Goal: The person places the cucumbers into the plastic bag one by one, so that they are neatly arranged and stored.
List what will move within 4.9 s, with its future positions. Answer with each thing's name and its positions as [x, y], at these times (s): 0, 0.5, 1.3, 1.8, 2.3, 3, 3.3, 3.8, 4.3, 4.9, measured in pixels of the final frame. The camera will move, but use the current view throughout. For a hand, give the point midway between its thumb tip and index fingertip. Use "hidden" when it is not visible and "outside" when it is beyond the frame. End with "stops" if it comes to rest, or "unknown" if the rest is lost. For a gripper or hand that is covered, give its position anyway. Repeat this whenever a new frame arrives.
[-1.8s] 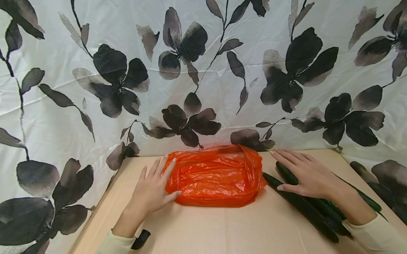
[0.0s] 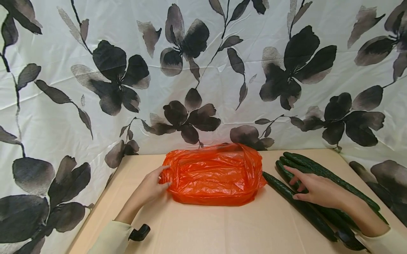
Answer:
dark green cucumber: [301, 205] [301, 205] [301, 205] [301, 205] [300, 213] [305, 211] [307, 203] [307, 192] [298, 184] [290, 179]
right hand: [288, 184] [291, 192] [288, 197] [288, 199] [291, 209] [301, 211] [304, 204] [308, 194] [300, 185] [291, 181]

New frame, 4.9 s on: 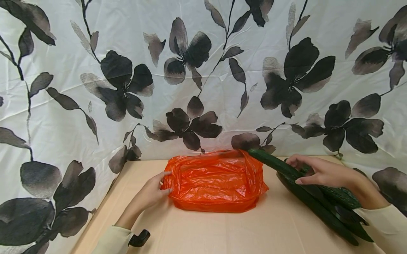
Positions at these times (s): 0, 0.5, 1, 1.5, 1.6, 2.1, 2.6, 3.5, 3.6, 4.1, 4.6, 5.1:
dark green cucumber: [289, 171] [280, 170] [267, 166] [254, 166] [251, 166] [233, 167] [220, 167] [221, 174] [221, 176] [220, 186] [221, 194] [221, 197]
right hand: [291, 174] [280, 171] [268, 168] [257, 168] [254, 169] [239, 169] [227, 170] [227, 178] [227, 179] [225, 189] [226, 197] [225, 200]

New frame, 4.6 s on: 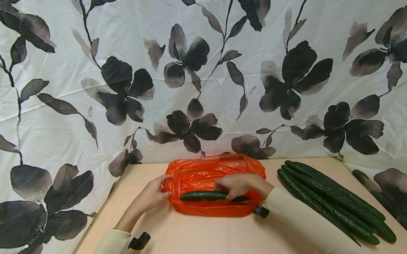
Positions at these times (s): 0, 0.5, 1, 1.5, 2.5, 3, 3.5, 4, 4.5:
right hand: [220, 199] [219, 202] [220, 200] [219, 196] [224, 192] [224, 196] [226, 198] [226, 199] [231, 193]

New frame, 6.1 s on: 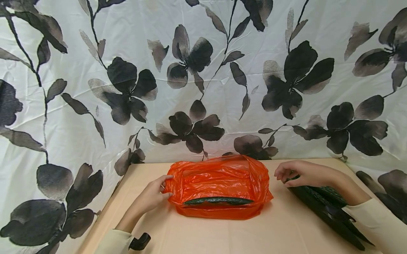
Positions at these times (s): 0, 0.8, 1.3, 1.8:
right hand: [279, 183] [303, 175] [311, 172] [317, 170]

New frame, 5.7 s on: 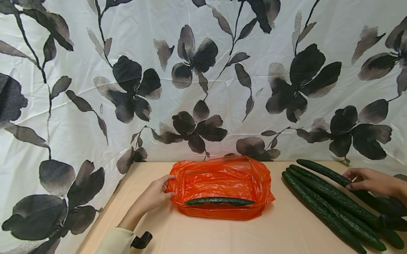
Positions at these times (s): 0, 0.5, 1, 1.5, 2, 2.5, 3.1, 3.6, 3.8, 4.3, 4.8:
curved dark green cucumber: [346, 183] [339, 180] [326, 175] [316, 172] [302, 171] [287, 168] [269, 163] [258, 163] [254, 164] [241, 167] [230, 172]
right hand: [345, 182] [338, 179] [325, 173] [315, 170] [303, 172] [287, 170] [270, 166] [259, 166] [255, 166] [245, 170] [234, 175]

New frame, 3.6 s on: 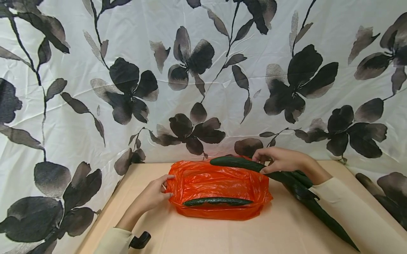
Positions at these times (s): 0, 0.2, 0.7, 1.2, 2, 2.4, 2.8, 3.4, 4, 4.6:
curved dark green cucumber: [255, 167] [250, 167] [237, 170] [226, 175] [221, 180] [222, 184] [222, 185] [220, 193] stops
right hand: [256, 169] [252, 170] [241, 173] [230, 179] [225, 182] [225, 186] [225, 188] [221, 195] [222, 199] [224, 197]

